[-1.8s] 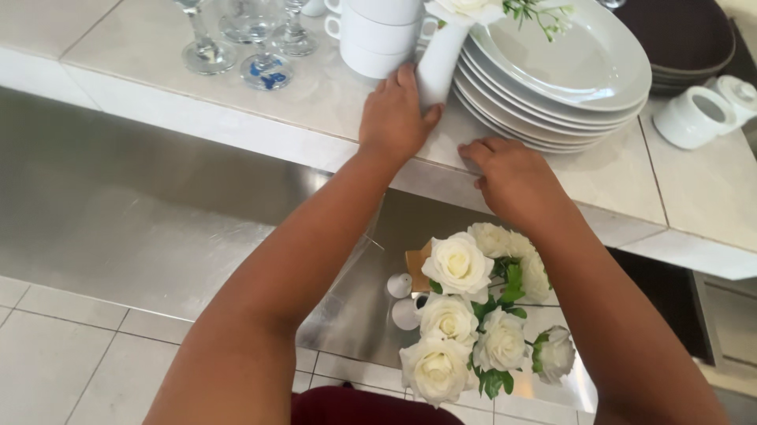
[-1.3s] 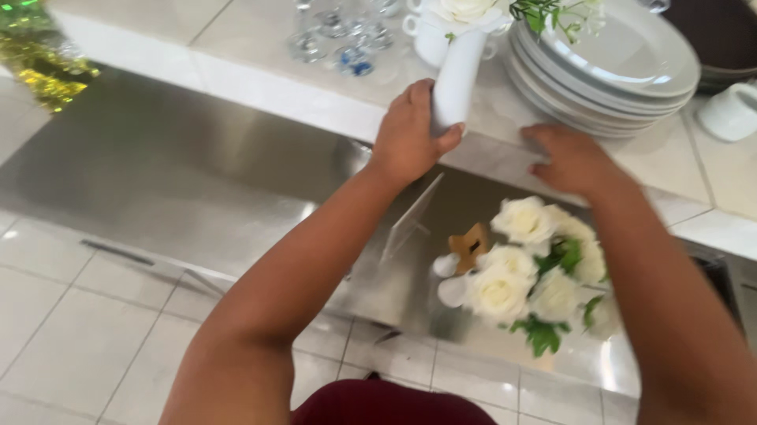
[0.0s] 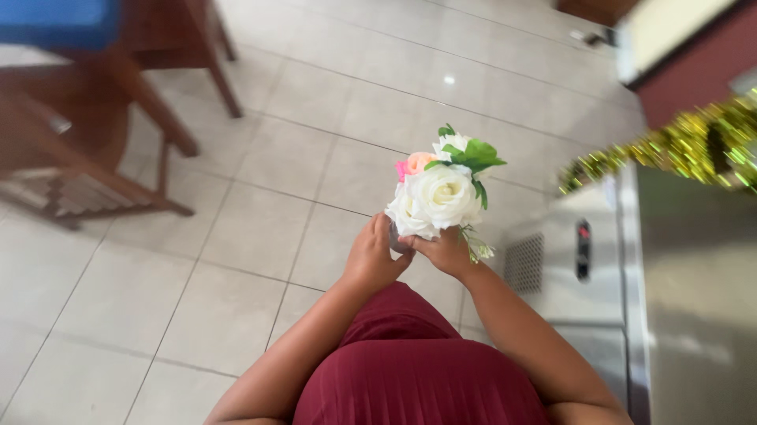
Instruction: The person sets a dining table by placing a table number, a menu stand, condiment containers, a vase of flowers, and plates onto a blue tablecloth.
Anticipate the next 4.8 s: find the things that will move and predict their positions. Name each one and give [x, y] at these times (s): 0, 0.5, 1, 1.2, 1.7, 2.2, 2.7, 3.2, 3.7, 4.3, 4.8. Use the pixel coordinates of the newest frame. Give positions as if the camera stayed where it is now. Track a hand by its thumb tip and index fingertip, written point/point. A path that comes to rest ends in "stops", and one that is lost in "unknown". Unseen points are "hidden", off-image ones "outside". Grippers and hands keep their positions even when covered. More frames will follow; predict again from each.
white vase of artificial roses: [431, 205] [305, 184] [175, 134] [134, 102] [27, 21] outside outside outside outside outside outside
left hand: [410, 249]/[393, 222] [315, 226]/[299, 197] [205, 177]/[188, 155] [167, 141]/[151, 122] [77, 69]/[55, 43] outside outside outside outside outside outside
right hand: [404, 240]/[408, 219] [311, 227]/[298, 206] [215, 185]/[200, 170] [180, 154]/[165, 140] [73, 86]/[52, 66] outside outside outside outside stops

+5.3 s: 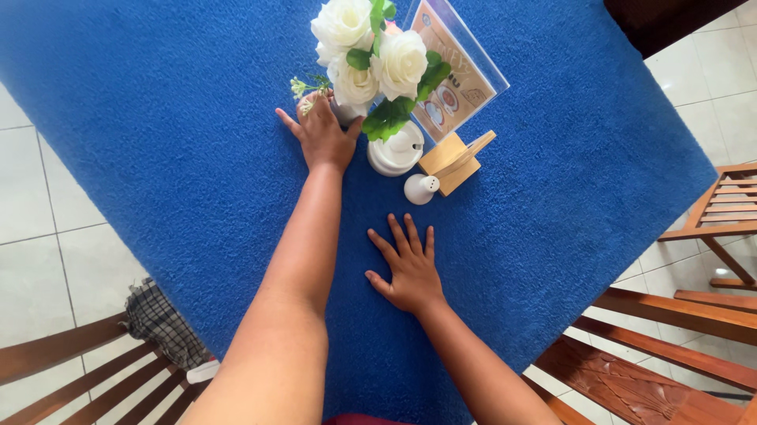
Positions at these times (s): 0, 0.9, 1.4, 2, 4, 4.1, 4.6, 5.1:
left hand: [363, 120]/[327, 93] [347, 116]/[334, 94] [349, 117]/[335, 97] [360, 220]/[340, 180] unknown
right hand: [368, 274]/[372, 231] [368, 274]/[372, 230] [369, 274]/[373, 230] [370, 272]/[375, 229] outside outside outside outside

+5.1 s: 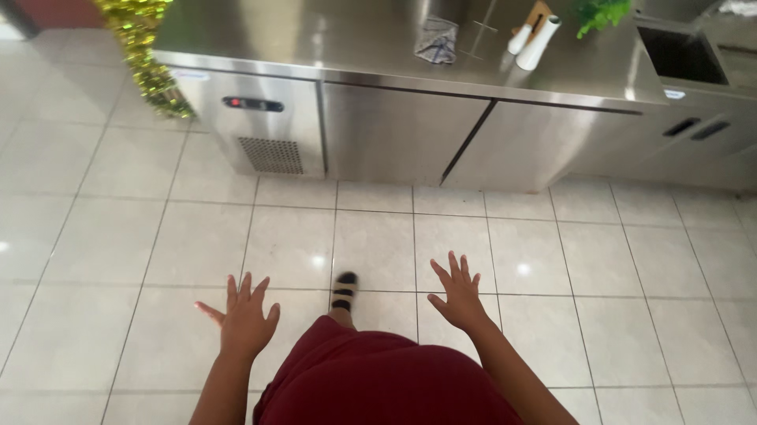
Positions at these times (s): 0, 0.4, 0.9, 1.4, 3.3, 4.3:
left hand: [275, 308]/[265, 283] [342, 267]/[335, 246] [412, 180]/[414, 161] [478, 99]/[482, 78] [498, 42]/[475, 51] [511, 45]/[485, 53]
right hand: [431, 299]/[434, 264] [508, 275]/[512, 241] [552, 254]/[563, 225] [621, 207]/[631, 181] [583, 7]/[571, 13] [587, 11]/[572, 7]

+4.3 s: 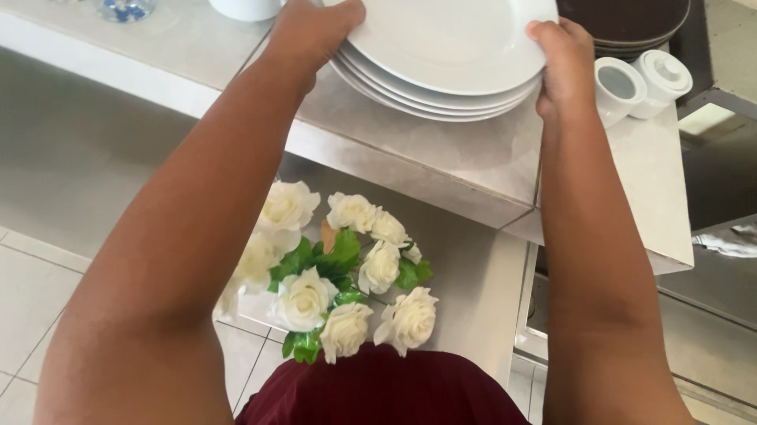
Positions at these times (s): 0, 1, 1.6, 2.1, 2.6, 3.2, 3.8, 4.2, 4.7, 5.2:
white wide-rimmed dinner plate: [442, 26] [209, 105] [23, 296] outside outside outside outside outside outside outside
white rimless dinner plate: [440, 100] [323, 197] hidden hidden hidden hidden hidden hidden hidden hidden
white wide-rimmed dinner plate: [438, 112] [292, 221] hidden hidden hidden hidden hidden hidden hidden hidden
left hand: [356, 13]/[340, 22] [111, 154]/[88, 152] outside outside outside outside outside outside outside outside
right hand: [535, 27]/[526, 19] [347, 82]/[348, 57] [175, 226]/[177, 187] [68, 296]/[70, 258] outside outside outside outside outside outside

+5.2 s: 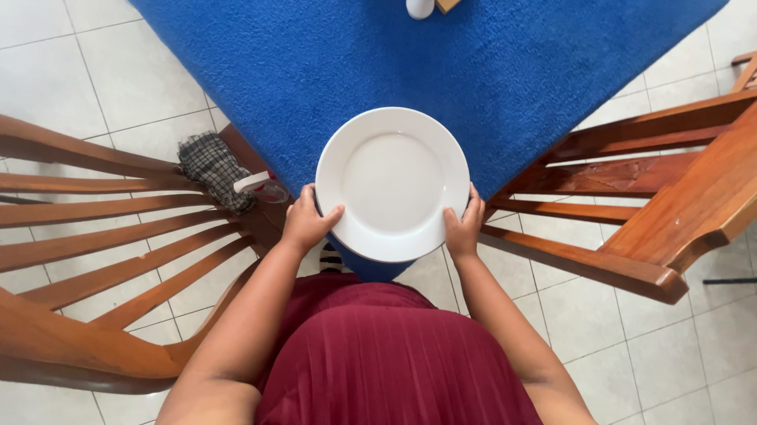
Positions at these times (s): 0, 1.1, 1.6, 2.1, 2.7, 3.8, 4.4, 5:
white wide-rimmed dinner plate: [392, 183] [391, 188] [334, 111] [272, 31] [268, 31] [274, 14] stops
white rimless dinner plate: hidden hidden [389, 186] [389, 186] [389, 186] [389, 186] [389, 186] [376, 170]
left hand: [342, 208]/[316, 186] [335, 199]/[312, 180] [276, 132]/[251, 114] [223, 60]/[192, 48] [233, 88]/[193, 59] [268, 88]/[220, 63] [284, 102]/[258, 74] [316, 159]/[297, 143]
right hand: [448, 208]/[470, 183] [446, 218]/[464, 190] [405, 140]/[414, 99] [349, 41]/[351, 9] [345, 64]/[352, 32] [338, 70]/[354, 20] [386, 111]/[386, 80] [438, 198]/[456, 170]

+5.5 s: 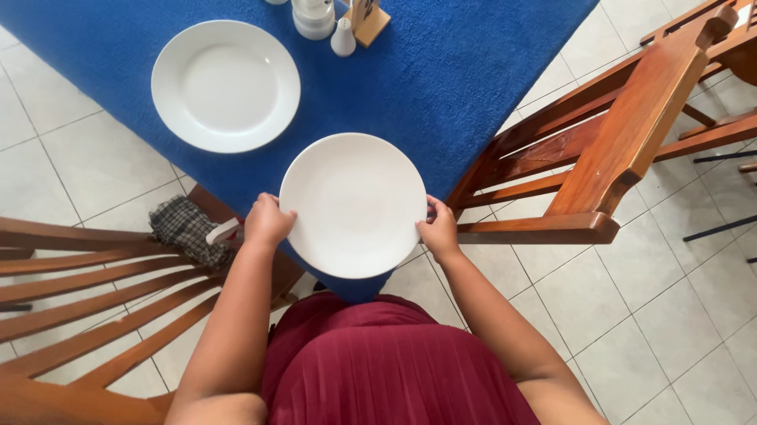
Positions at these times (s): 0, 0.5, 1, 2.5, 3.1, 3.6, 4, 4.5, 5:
white wide-rimmed dinner plate: [226, 86] [226, 86] [226, 86] [226, 86] [226, 86] [226, 86] [226, 86] [228, 95] [165, 31]
white rimless dinner plate: [352, 204] [386, 158] [432, 112] [439, 99] [433, 102] stops
left hand: [294, 213]/[272, 203] [325, 157]/[310, 143] [374, 100]/[375, 76] [377, 131]/[366, 78] [312, 176]/[292, 141] [259, 207]/[229, 179] [248, 181]/[227, 177] [224, 150]/[220, 151] [179, 136]/[186, 131]
right hand: [417, 223]/[424, 198] [457, 175]/[462, 153] [484, 142]/[501, 125] [435, 167]/[485, 130] [426, 161]/[476, 130] [432, 154]/[469, 125] [341, 162]/[335, 127] [266, 138]/[237, 123] [211, 54]/[202, 33]

